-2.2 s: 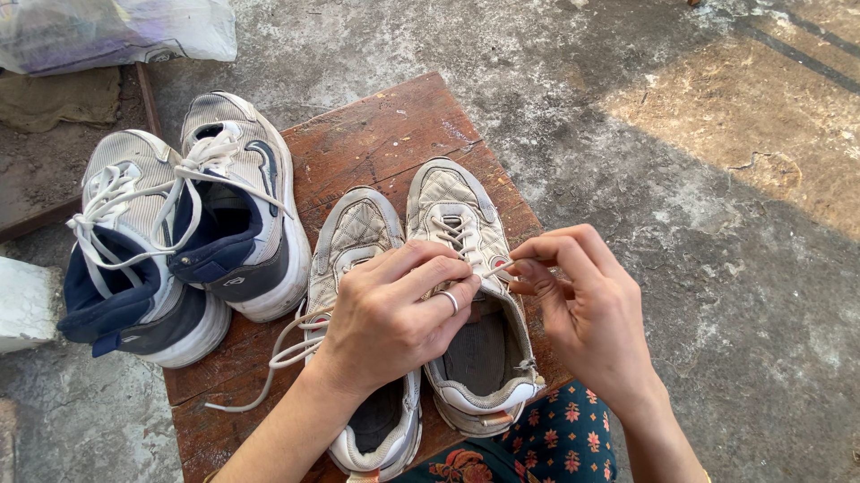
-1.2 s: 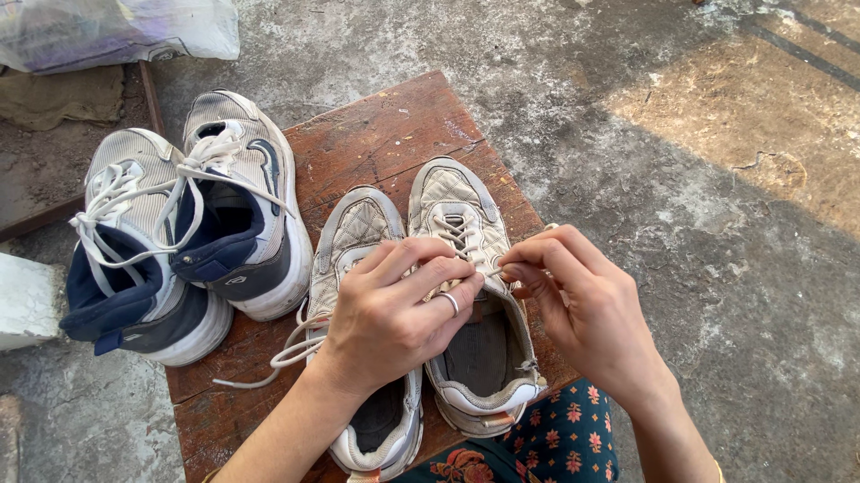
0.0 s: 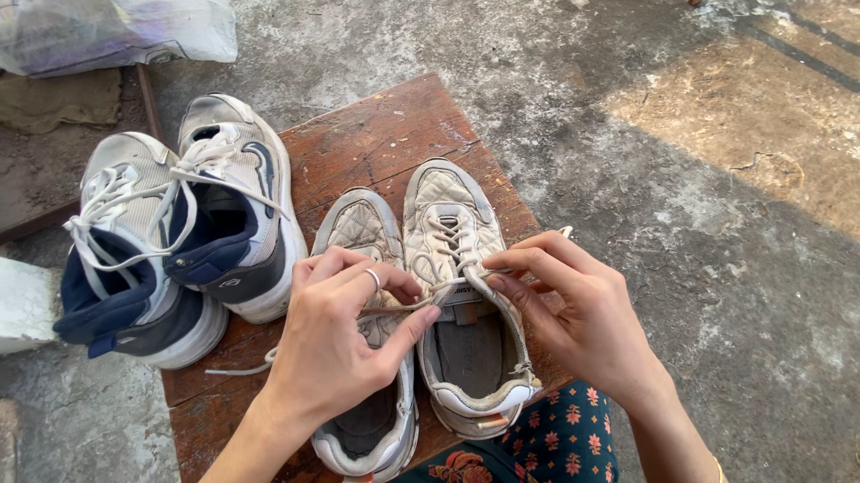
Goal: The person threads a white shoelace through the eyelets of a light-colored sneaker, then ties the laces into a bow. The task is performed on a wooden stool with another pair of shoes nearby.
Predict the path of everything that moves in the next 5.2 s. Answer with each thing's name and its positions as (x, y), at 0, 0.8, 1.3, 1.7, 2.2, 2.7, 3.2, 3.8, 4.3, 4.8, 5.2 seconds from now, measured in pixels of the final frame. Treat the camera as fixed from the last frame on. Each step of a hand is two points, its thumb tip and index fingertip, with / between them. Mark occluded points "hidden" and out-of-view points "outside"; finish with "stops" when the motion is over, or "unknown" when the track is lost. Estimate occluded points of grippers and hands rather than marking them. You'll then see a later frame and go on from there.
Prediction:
left hand: (427, 321)/(410, 303) (317, 328)/(306, 309) (427, 294)/(421, 285) (424, 295)/(414, 287) (429, 296)/(429, 287) (428, 308)/(424, 274) (432, 310)/(437, 299) (453, 263)/(442, 215) (452, 343)/(446, 339) (399, 299)/(390, 292) (420, 310)/(417, 301)
right hand: (499, 285)/(489, 261) (508, 280)/(501, 262) (512, 279)/(506, 263) (539, 270)/(531, 256) (515, 296)/(489, 271) (506, 313)/(504, 261) (497, 331)/(476, 306) (459, 324)/(455, 235) (516, 359)/(499, 326) (528, 287)/(518, 249) (518, 294)/(505, 276)

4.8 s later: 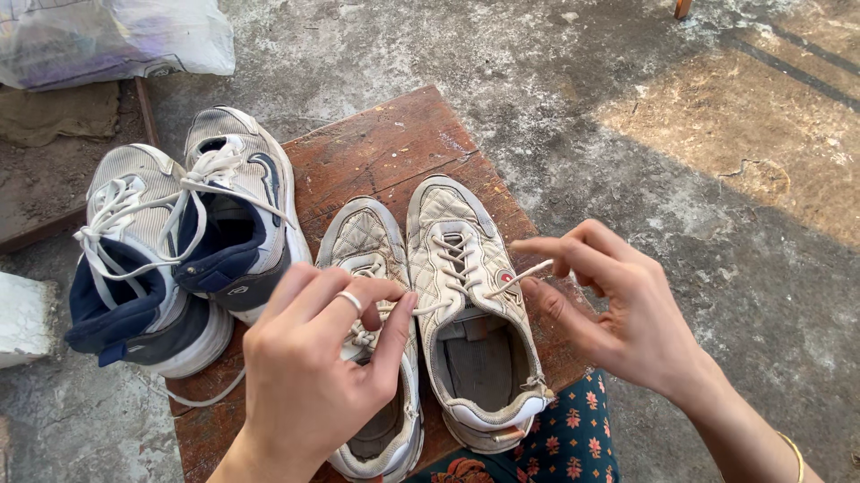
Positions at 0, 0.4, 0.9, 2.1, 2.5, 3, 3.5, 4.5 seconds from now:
white shoelace: (465, 288) (465, 285) (454, 281) (466, 281) (467, 277) (460, 280) (471, 242) (448, 238)
left hand: (402, 301)/(393, 295) (422, 313)/(419, 305) (444, 336)/(426, 323) (421, 295)/(398, 319) (441, 276)/(424, 273) (408, 235)/(425, 231) (481, 259)/(472, 237) (448, 206)/(430, 225)
right hand: (526, 290)/(515, 254) (516, 298)/(503, 280) (486, 339)/(498, 336) (527, 281)/(530, 299) (505, 260)/(485, 246) (532, 214)/(495, 206) (469, 249)/(460, 231) (465, 260)/(456, 194)

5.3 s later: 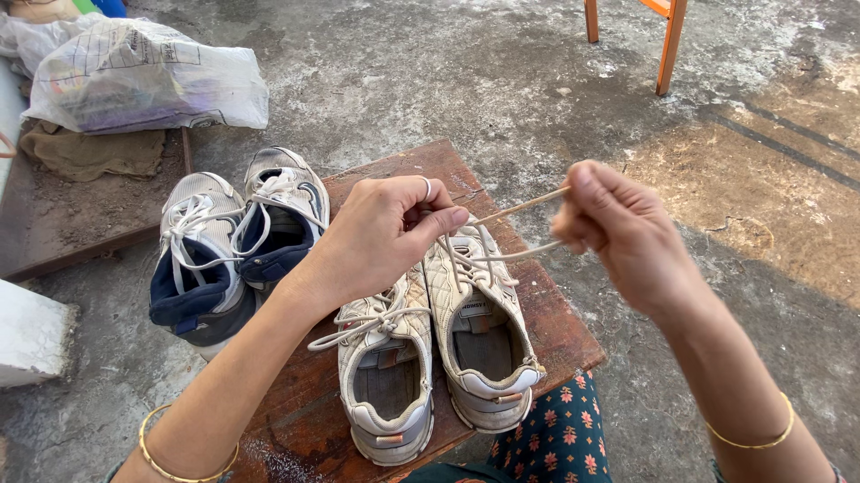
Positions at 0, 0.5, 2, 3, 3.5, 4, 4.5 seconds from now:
white shoelace: (473, 241) (469, 253) (467, 250) (469, 260) (471, 263) (469, 274) (476, 290)
left hand: (461, 214)/(447, 227) (456, 210)/(442, 222) (463, 230)/(448, 241) (438, 258)/(423, 248) (456, 263)/(448, 255) (455, 279)/(447, 271) (428, 299)/(422, 290)
right hand: (588, 172)/(572, 217) (525, 234)/(520, 211) (477, 246)/(476, 228) (513, 255)/(513, 243) (509, 249)/(486, 239) (510, 279)/(503, 265) (536, 296)/(532, 286)

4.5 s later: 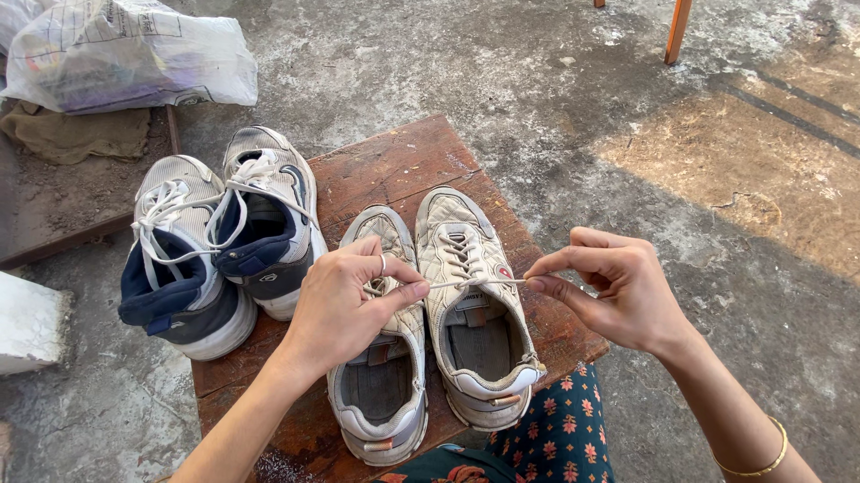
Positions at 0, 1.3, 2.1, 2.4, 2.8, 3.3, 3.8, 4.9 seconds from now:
white shoelace: (473, 282) (476, 282) (476, 283) (476, 281) (469, 247) (476, 240) (465, 247) (478, 261)
left hand: (423, 292)/(416, 283) (445, 252)/(433, 247) (445, 246)/(451, 256) (434, 249)/(429, 249) (465, 251)/(471, 237) (476, 242)/(474, 232) (459, 233)/(438, 218) (476, 255)/(484, 255)
right hand: (537, 287)/(532, 277) (535, 261)/(509, 272) (529, 231)/(506, 238) (519, 220)/(499, 206) (478, 245)/(458, 222) (483, 252)/(475, 240) (490, 286)/(479, 254) (552, 210)/(530, 226)

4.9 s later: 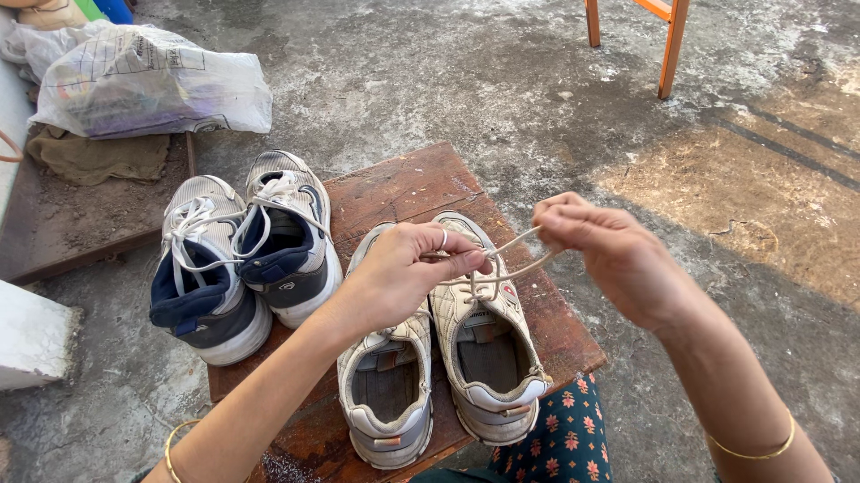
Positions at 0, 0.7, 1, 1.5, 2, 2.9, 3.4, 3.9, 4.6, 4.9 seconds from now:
white shoelace: (484, 268) (483, 262) (473, 259) (470, 266) (487, 263) (482, 266) (482, 284) (483, 292) stops
left hand: (482, 262)/(489, 263) (472, 256)/(475, 259) (459, 260)/(449, 257) (368, 228)/(375, 217) (480, 251)/(479, 266) (463, 268)/(460, 259) (436, 285)/(427, 282) (428, 298)/(417, 292) (439, 294)/(427, 268) (440, 292)/(420, 299)
right hand: (551, 222)/(531, 237) (501, 270)/(488, 240) (484, 256)/(479, 246) (495, 253)/(486, 246) (502, 253)/(491, 247) (508, 272)/(501, 253) (544, 285)/(537, 274) (557, 298)/(551, 291) (541, 278)/(537, 269) (551, 305)/(545, 311)

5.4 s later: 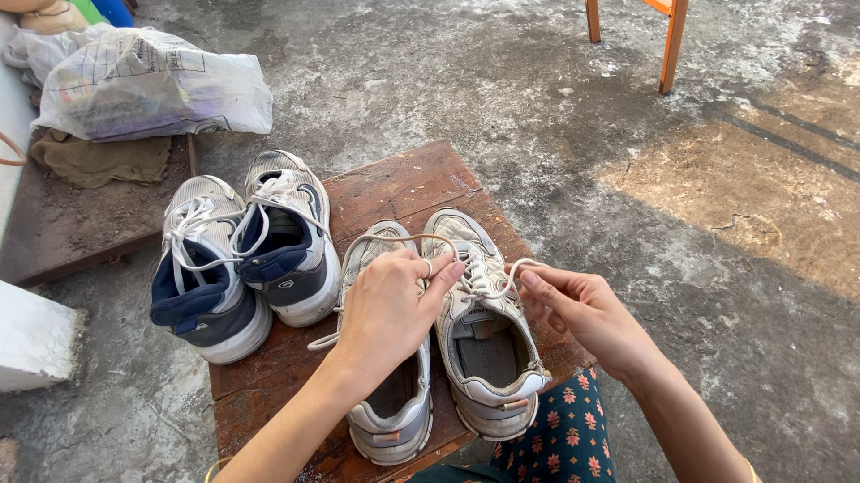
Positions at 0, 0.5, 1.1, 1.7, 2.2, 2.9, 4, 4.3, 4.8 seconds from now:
white shoelace: (478, 288) (483, 288) (480, 286) (478, 251) (472, 256) (472, 261) (475, 259) (474, 254) (468, 245)
left hand: (457, 271)/(444, 267) (470, 275)/(455, 283) (455, 237)/(457, 245) (473, 243)/(473, 223) (466, 226)/(463, 228) (478, 238)/(477, 249) (469, 234)/(463, 237) (468, 232)/(461, 238) (370, 239)/(357, 263)
right hand: (528, 278)/(513, 271) (523, 250)/(503, 252) (529, 233)/(505, 237) (489, 255)/(481, 245) (493, 290)/(477, 270) (477, 274)/(479, 245) (550, 227)/(539, 221) (474, 248)/(469, 224) (489, 238)/(482, 226)

